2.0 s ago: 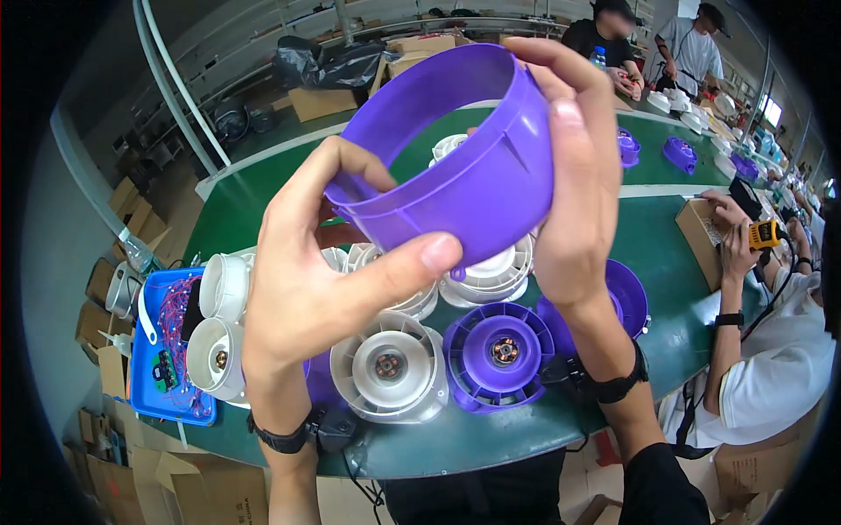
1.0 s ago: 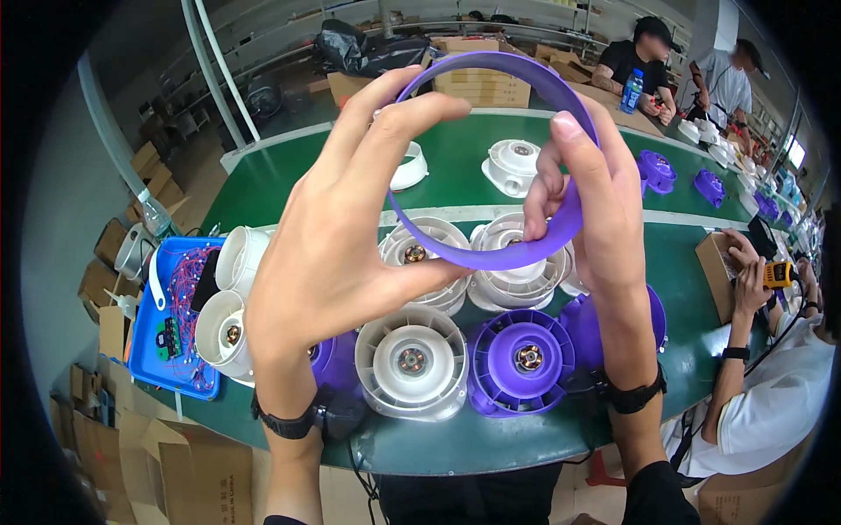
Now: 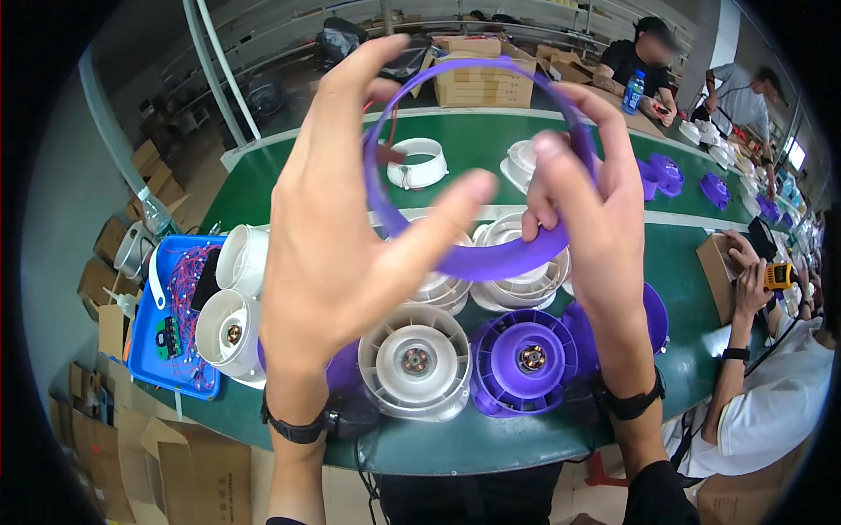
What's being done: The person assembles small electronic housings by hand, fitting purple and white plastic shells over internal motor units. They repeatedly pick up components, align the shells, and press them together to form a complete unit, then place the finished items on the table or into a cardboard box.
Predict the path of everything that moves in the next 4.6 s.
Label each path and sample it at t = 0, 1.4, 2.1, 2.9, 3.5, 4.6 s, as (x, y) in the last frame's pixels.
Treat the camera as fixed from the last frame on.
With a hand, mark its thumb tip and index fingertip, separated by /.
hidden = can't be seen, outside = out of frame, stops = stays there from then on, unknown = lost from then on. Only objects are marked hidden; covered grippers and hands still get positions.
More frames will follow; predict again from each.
purple ring shell: (480, 167) (441, 183) (443, 190) (442, 214) (404, 194) (438, 199)
left hand: (449, 181)/(398, 46) (410, 211)/(383, 159) (401, 220)/(388, 156) (402, 246)/(402, 182) (375, 222)/(359, 175) (379, 151)/(367, 135)
right hand: (537, 147)/(542, 96) (484, 167)/(484, 138) (470, 228)/(475, 127) (541, 128)/(464, 173) (664, 140)/(620, 330) (505, 185)/(504, 116)

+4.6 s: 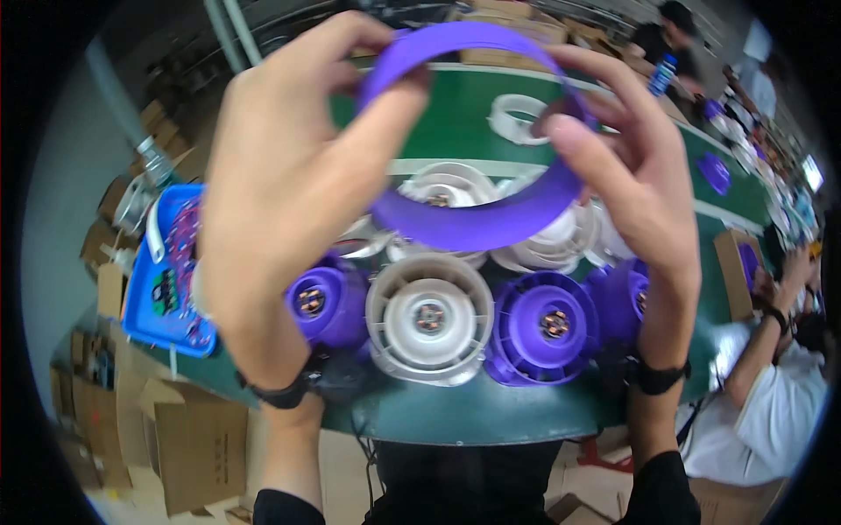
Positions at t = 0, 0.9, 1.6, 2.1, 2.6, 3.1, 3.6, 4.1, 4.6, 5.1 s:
purple ring shell: (473, 135) (456, 115) (389, 113) stops
purple motor base: (545, 328) (545, 328) (545, 328) (540, 359) (508, 121) (453, 112) (586, 101) stops
white ring shell: (545, 230) (545, 230) (545, 230) (545, 230) (545, 230) (545, 230) (545, 230) (545, 230) (555, 212) (495, 129)
left hand: (414, 69)/(398, 57) (157, 331)/(138, 180) (175, 262)/(181, 141) (237, 294)/(257, 126) (154, 237)/(160, 155) (180, 212)/(196, 132) (205, 192)/(221, 117) (261, 275)/(281, 125) (309, 368)/(322, 161) (523, 56)/outside
right hand: (558, 122)/(553, 55) (479, 88)/(498, 105) (546, 338)/(515, 277) (546, 418)/(522, 367) (543, 179)/(489, 103) (450, 126)/(448, 90) (409, 132)/(395, 111) (552, 277)/(554, 256) (562, 261)/(560, 243) (577, 100)/(517, 83)

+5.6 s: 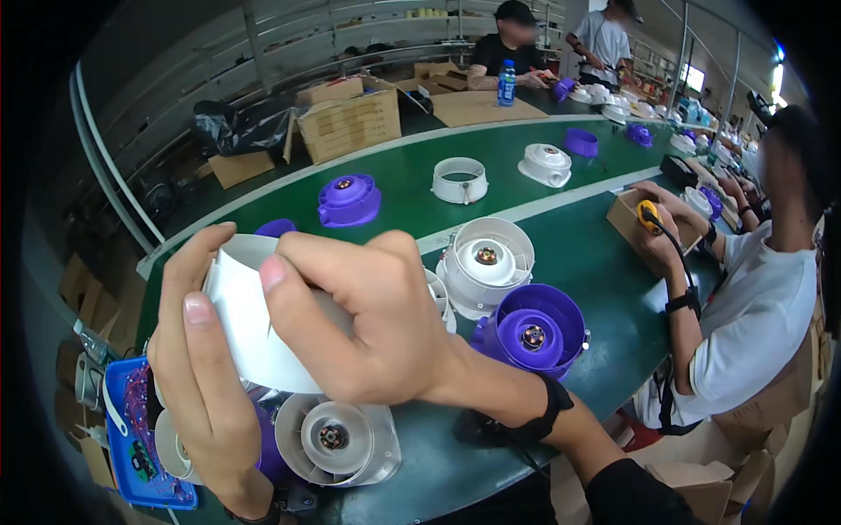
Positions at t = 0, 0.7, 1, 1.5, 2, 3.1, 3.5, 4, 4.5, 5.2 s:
white ring shell: (273, 312) (244, 260) (235, 272) (273, 267) (263, 270) (254, 286) (264, 278) (250, 266) (233, 242) (216, 289)
left hand: (186, 292)/(225, 235) (209, 282)/(178, 242) (237, 299)/(182, 216) (301, 315)/(215, 203) (206, 256)/(211, 229) (228, 256)/(209, 253) (291, 300)/(221, 247) (264, 308)/(186, 218) (234, 269)/(198, 188) (172, 266)/(173, 232)
right hand: (271, 294)/(284, 297) (264, 250)/(308, 144) (277, 218)/(270, 190) (341, 194)/(297, 190) (296, 235)/(294, 214) (302, 260)/(297, 215) (337, 208)/(297, 202) (329, 209)/(281, 230) (313, 205)/(284, 195) (259, 282)/(281, 238)

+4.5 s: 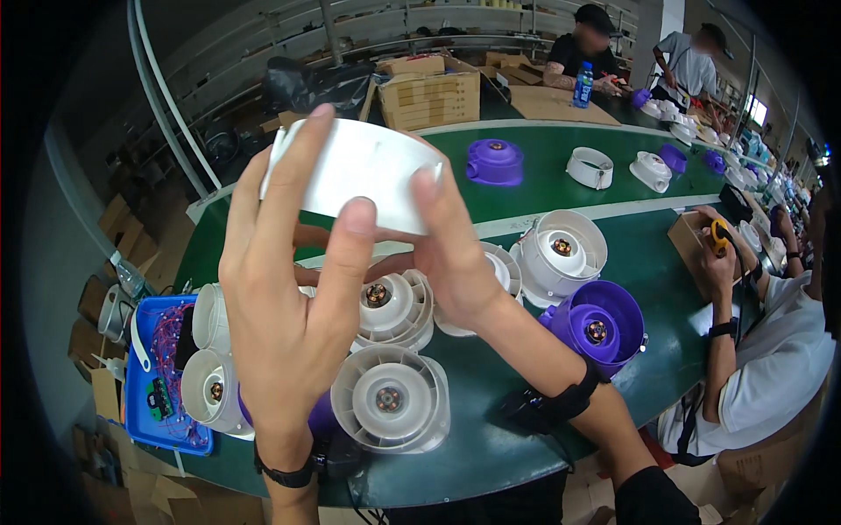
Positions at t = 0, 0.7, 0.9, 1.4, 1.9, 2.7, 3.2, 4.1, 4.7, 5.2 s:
white ring shell: (352, 177) (354, 205) (376, 188) (377, 172) (395, 238) (383, 98) (348, 136) (311, 185) stops
white motor base: (497, 278) (497, 278) (497, 278) (497, 278) (497, 278) (497, 278) (497, 278) (483, 256) (388, 190) (377, 182)
left hand: (357, 202)/(325, 114) (283, 186)/(280, 156) (269, 172)/(289, 145) (351, 228)/(393, 178) (348, 240)/(397, 177) (237, 294)/(256, 225) (175, 315)/(185, 237) (176, 317)/(195, 249) (163, 308)/(173, 237) (209, 323)/(221, 249)
right hand: (442, 158)/(391, 148) (386, 220)/(393, 187) (352, 264)/(381, 195) (401, 209)/(391, 171) (395, 173)/(391, 218) (326, 165)/(324, 153) (343, 212)/(325, 200) (482, 284)/(462, 223) (369, 198)/(363, 171) (335, 274)/(330, 254)

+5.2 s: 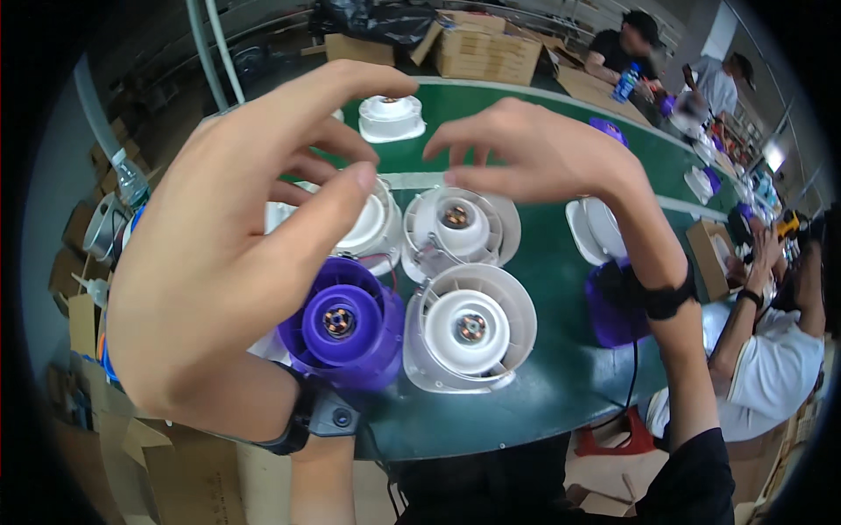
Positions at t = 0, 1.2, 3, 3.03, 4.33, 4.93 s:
white ring shell: (473, 325) (564, 238) (666, 176) (664, 169) (583, 55) (555, 128)
white motor base: (468, 331) (468, 331) (529, 360) (526, 360) (517, 340) (517, 340)
left hand: (359, 175)/(398, 90) (433, 208)/(470, 130) (502, 354)/(484, 306) (498, 354)/(481, 308) (626, 81)/outside (584, 118)/(528, 31)
right hand: (458, 179)/(443, 160) (608, 156)/(599, 229) (710, 124)/(688, 139) (713, 127)/(688, 140) (666, 98)/(652, 98) (646, 101)/(619, 121)

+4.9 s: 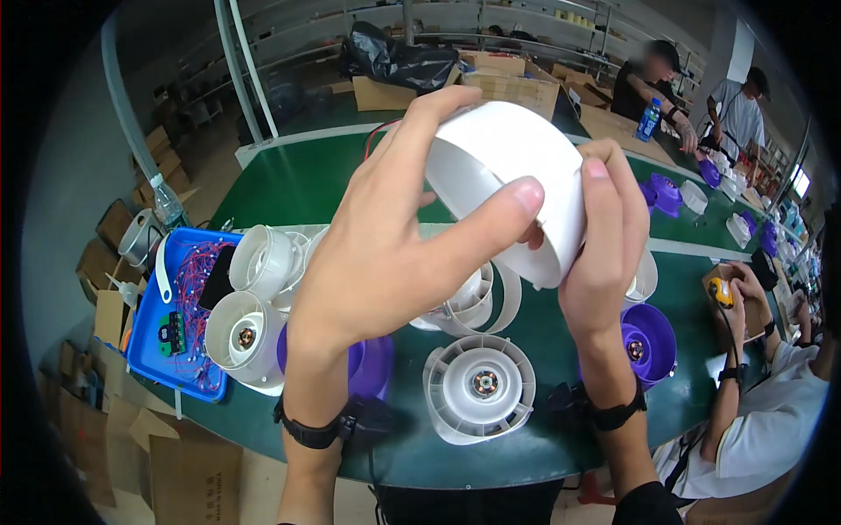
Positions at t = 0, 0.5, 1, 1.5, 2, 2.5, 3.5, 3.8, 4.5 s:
white ring shell: (506, 193) (509, 220) (534, 252) (553, 253) (548, 221) (561, 250) (570, 293) (522, 177) (536, 185)
left hand: (505, 193)/(467, 98) (493, 139)/(477, 90) (484, 156)/(489, 133) (483, 140)/(471, 90) (598, 236)/(499, 72) (573, 242)/(488, 107) (549, 296)/(499, 191) (466, 183)/(413, 146) (458, 154)/(393, 75)
right hand: (592, 157)/(562, 184) (600, 210)/(571, 237) (581, 226)/(588, 270) (694, 212)/(624, 269) (624, 183)/(573, 217) (587, 206)/(567, 255) (657, 190)/(610, 268) (584, 180)/(583, 110) (620, 161)/(563, 120)

